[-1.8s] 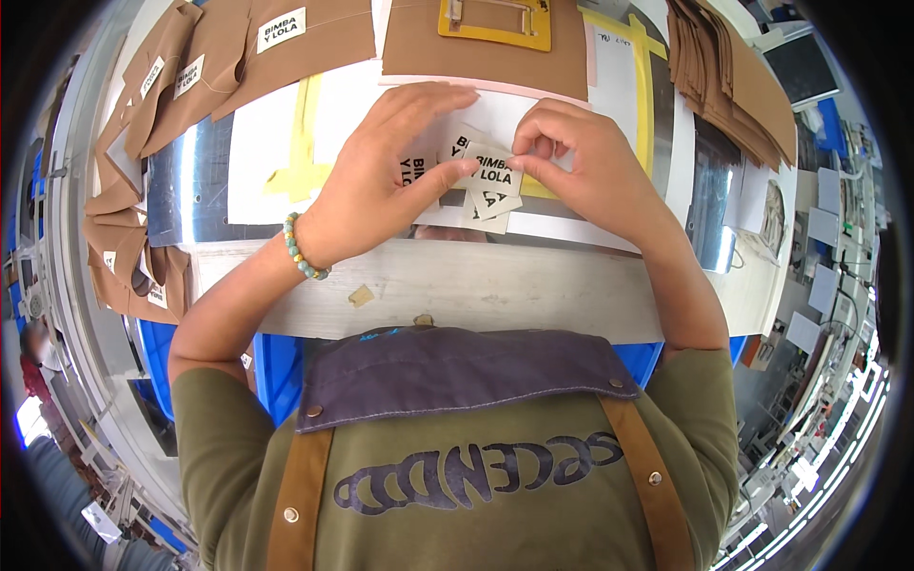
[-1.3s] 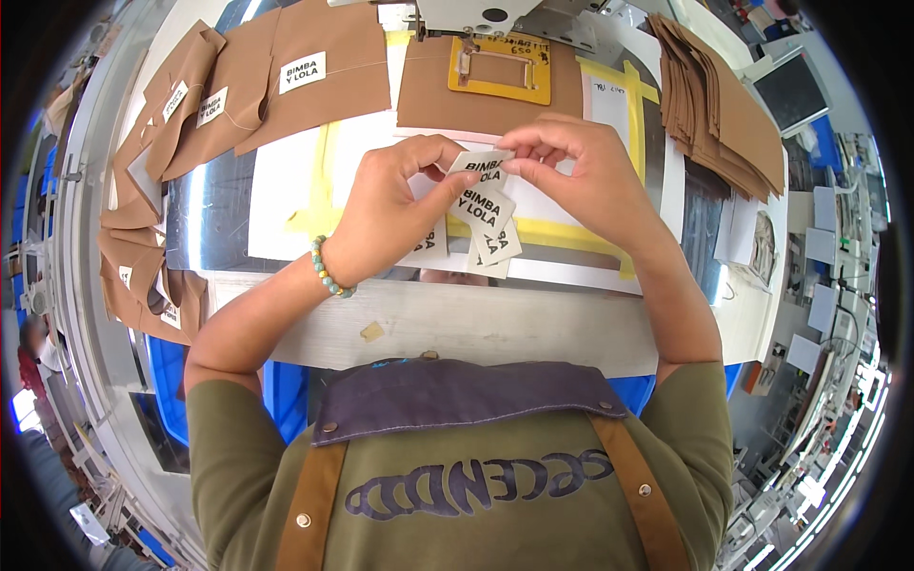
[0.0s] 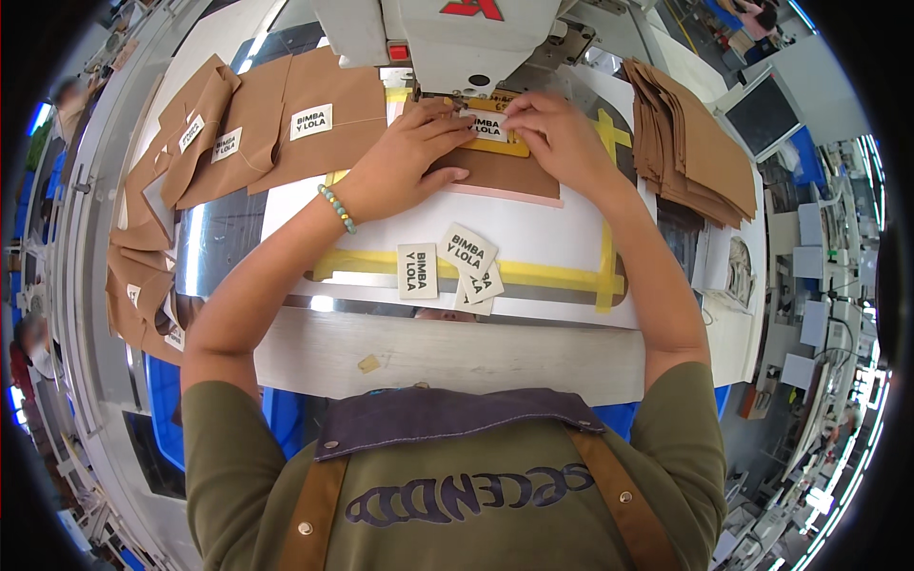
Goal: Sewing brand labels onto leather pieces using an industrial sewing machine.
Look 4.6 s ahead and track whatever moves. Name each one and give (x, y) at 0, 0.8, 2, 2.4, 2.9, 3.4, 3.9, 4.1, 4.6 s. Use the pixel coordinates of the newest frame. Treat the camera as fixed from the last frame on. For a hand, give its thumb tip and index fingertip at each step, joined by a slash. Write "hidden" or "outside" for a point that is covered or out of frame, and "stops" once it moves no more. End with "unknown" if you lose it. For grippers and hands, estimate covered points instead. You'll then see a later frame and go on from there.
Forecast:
white BIMBA Y LOLA label: (486, 127) (486, 123) (498, 108) (458, 114) stops
left hand: (456, 172)/(471, 133) (432, 159)/(440, 116) (415, 159)/(427, 119) (431, 162)/(445, 117) (426, 160)/(442, 130) (428, 158)/(444, 134) (430, 147)/(448, 120) (425, 142)/(441, 109) (367, 155)/(379, 107)
right hand: (517, 130)/(507, 125) (507, 148)/(475, 132) (498, 145)/(478, 123) (612, 118)/(601, 102) (631, 113)/(612, 102) (630, 114)/(612, 101) (623, 115)/(605, 106) (612, 116)/(596, 107) (517, 171)/(512, 141)

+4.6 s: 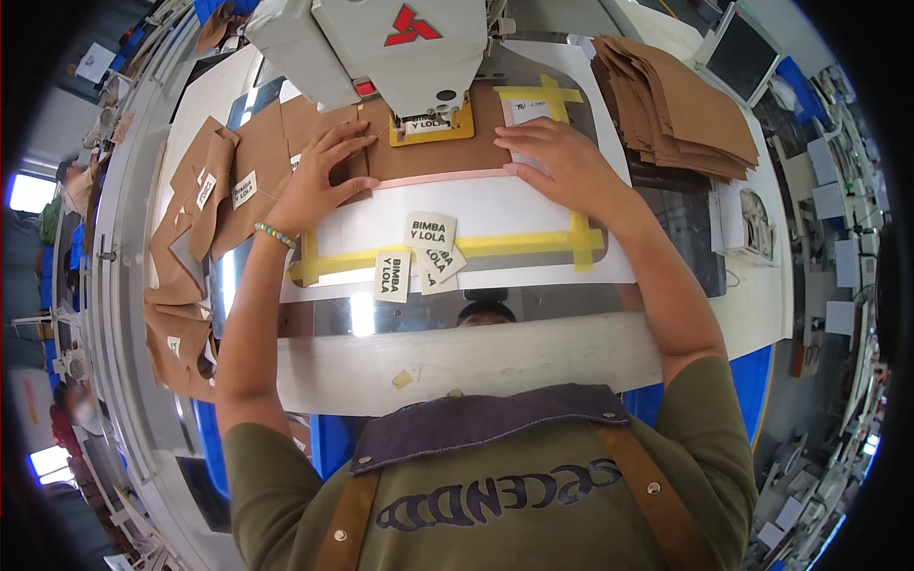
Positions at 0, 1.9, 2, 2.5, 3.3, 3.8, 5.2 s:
white BIMBA Y LOLA label: (427, 121) (474, 204) (456, 204) (300, 165) stops
brown leather piece: (431, 137) (467, 187) (457, 188) (302, 149) (322, 148) (313, 154) (313, 154)
brown leather piece: hidden hidden hidden (685, 105) (691, 104) (592, 135) (460, 153)
brown leather piece with label: (311, 140) (310, 211) (297, 208) (229, 173) (244, 169) stops
left hand: (370, 184)/(372, 137) (412, 237)/(423, 225) (381, 234)/(392, 221) (251, 206)/(252, 197) (331, 184)/(323, 146) (511, 205)/(537, 160) (415, 228)/(414, 182)
right hand: (512, 170)/(501, 143) (568, 241)/(554, 228) (566, 240)/(555, 222) (579, 237)/(576, 214) (697, 127)/(695, 113) (548, 197)/(536, 185) (554, 212)/(548, 164)

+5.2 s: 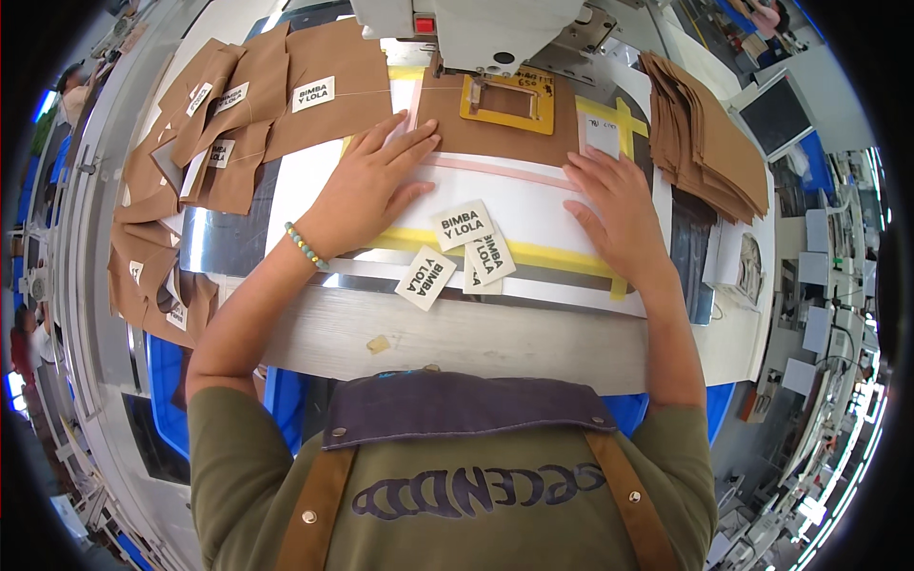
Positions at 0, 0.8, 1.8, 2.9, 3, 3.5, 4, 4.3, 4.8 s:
white BIMBA Y LOLA label: (461, 226) (461, 226) (461, 226) (485, 206) (492, 188) (509, 102) (513, 104) (512, 105) (505, 102)
brown leather piece: (496, 121) (504, 128) (502, 132) (520, 121) stops
left hand: (424, 188)/(436, 139) (411, 191)/(433, 132) (407, 185)/(429, 140) (462, 220)/(488, 141) (460, 211)/(480, 129) (455, 165)/(479, 124) (473, 150)/(486, 112) (471, 147)/(482, 112) (440, 136)/(454, 96)
right hand: (569, 206)/(575, 158) (567, 221)/(572, 160) (569, 215)/(568, 173) (492, 197)/(490, 188) (499, 175)/(499, 170) (507, 90)/(508, 86) (531, 108)/(523, 102) (537, 121)/(526, 117) (525, 128)/(493, 111)

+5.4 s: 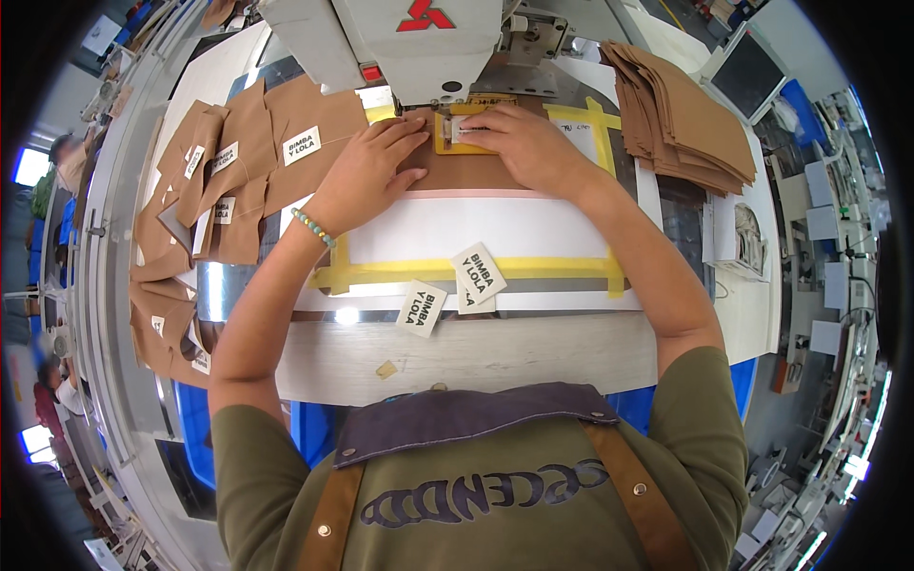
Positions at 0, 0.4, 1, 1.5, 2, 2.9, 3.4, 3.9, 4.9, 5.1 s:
white BIMBA Y LOLA label: (301, 144) (301, 144) (301, 144) (301, 144) (301, 144) (301, 144) (301, 144) (301, 144) (357, 158) (342, 164)
white BIMBA Y LOLA label: (466, 130) (469, 126) (477, 116) (477, 116) (477, 116) (477, 116) (477, 116) (461, 135) (470, 180) (486, 194)
brown leather piece: (313, 136) (313, 136) (313, 136) (313, 136) (313, 136) (313, 136) (313, 136) (313, 136) (344, 149) (341, 147)
brown leather piece: (468, 151) (468, 151) (468, 151) (468, 151) (468, 151) (468, 151) (468, 151) (466, 148) (485, 169) (492, 181)
left hand: (415, 173)/(424, 133) (391, 169)/(401, 132) (416, 168)/(428, 125) (431, 164)/(440, 131) (431, 166)/(444, 138) (427, 151)/(432, 115) (371, 159)/(379, 120) (409, 159)/(411, 148) (382, 208)/(400, 185) (386, 197)/(403, 165)
right hand: (500, 145)/(463, 136) (494, 133)/(466, 121) (584, 114)/(574, 87) (606, 95)/(601, 77) (606, 99)/(596, 82) (590, 106)/(582, 97) (511, 168)/(499, 138) (514, 193)/(527, 166) (548, 243)/(541, 238) (562, 278)/(552, 269)

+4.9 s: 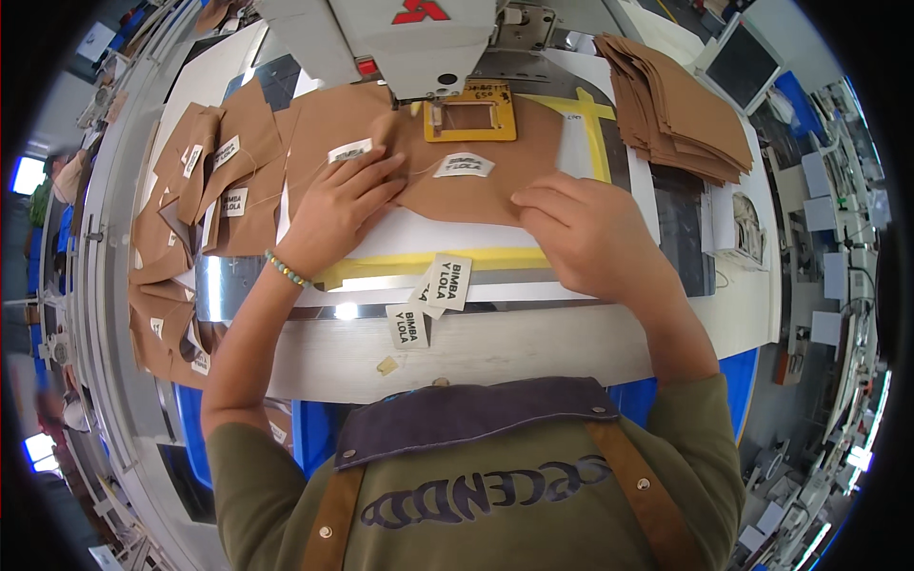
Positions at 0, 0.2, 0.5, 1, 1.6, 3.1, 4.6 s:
white BIMBA Y LOLA label: (350, 151) (335, 159) (315, 169) hidden hidden hidden hidden
white BIMBA Y LOLA label: (464, 167) (480, 180) (464, 219) (286, 184) (299, 168) stops
brown leather piece: (337, 143) (334, 141) (324, 146) (193, 164) (214, 185) stops
brown leather piece: (478, 157) (486, 168) (481, 198) (291, 178) (306, 164) stops
brown leather piece with label: (243, 143) (243, 143) (243, 143) (169, 169) hidden hidden hidden
left hand: (376, 203)/(394, 179) (380, 192)/(397, 159) (338, 220)/(359, 190) (198, 228)/(198, 203) (436, 198)/(444, 164) (444, 218)/(452, 155) (446, 215)/(449, 156)
right hand: (545, 231)/(538, 227) (560, 266)/(549, 258) (545, 269)/(541, 257) (570, 225)/(569, 207) (495, 126)/(487, 125) (483, 120)/(479, 118) (484, 115)/(476, 116)

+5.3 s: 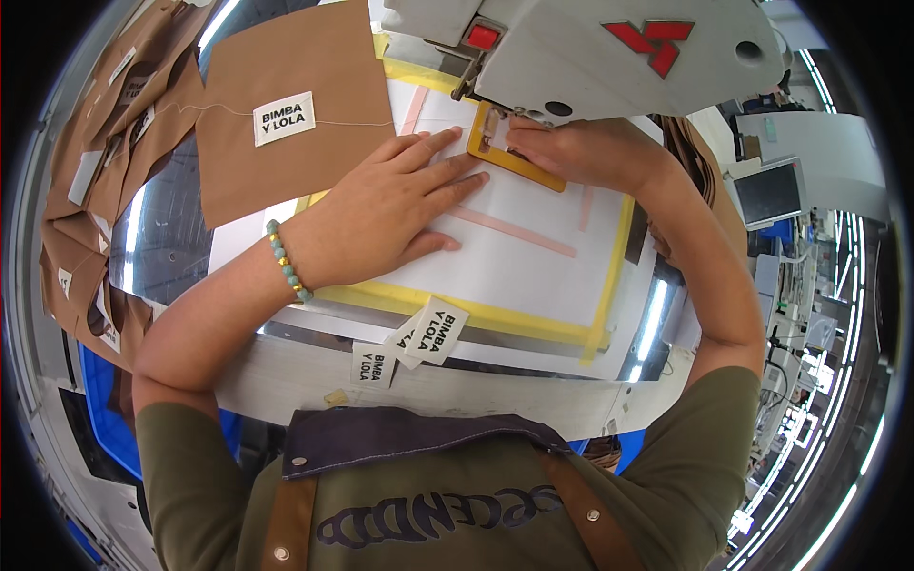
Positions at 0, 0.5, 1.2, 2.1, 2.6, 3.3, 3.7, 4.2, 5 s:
brown leather piece: (710, 213) (710, 213) (710, 213) (710, 213) (710, 214) (681, 215) (601, 197) (489, 159) (495, 159)
left hand: (447, 242)/(481, 175) (444, 242)/(481, 176) (443, 243)/(480, 174) (414, 294)/(465, 238) (430, 372)/(473, 300) (530, 283)/(590, 257) (508, 233)/(521, 229) (379, 179)/(406, 163) (400, 234)/(426, 170)
right hand: (525, 145)/(517, 138) (520, 151)/(526, 142) (524, 152)/(510, 141) (744, 372)/(747, 372) (716, 255)/(719, 242) (637, 253)/(641, 243) (572, 273)/(568, 243) (538, 253)/(556, 193) (552, 279)/(574, 217)

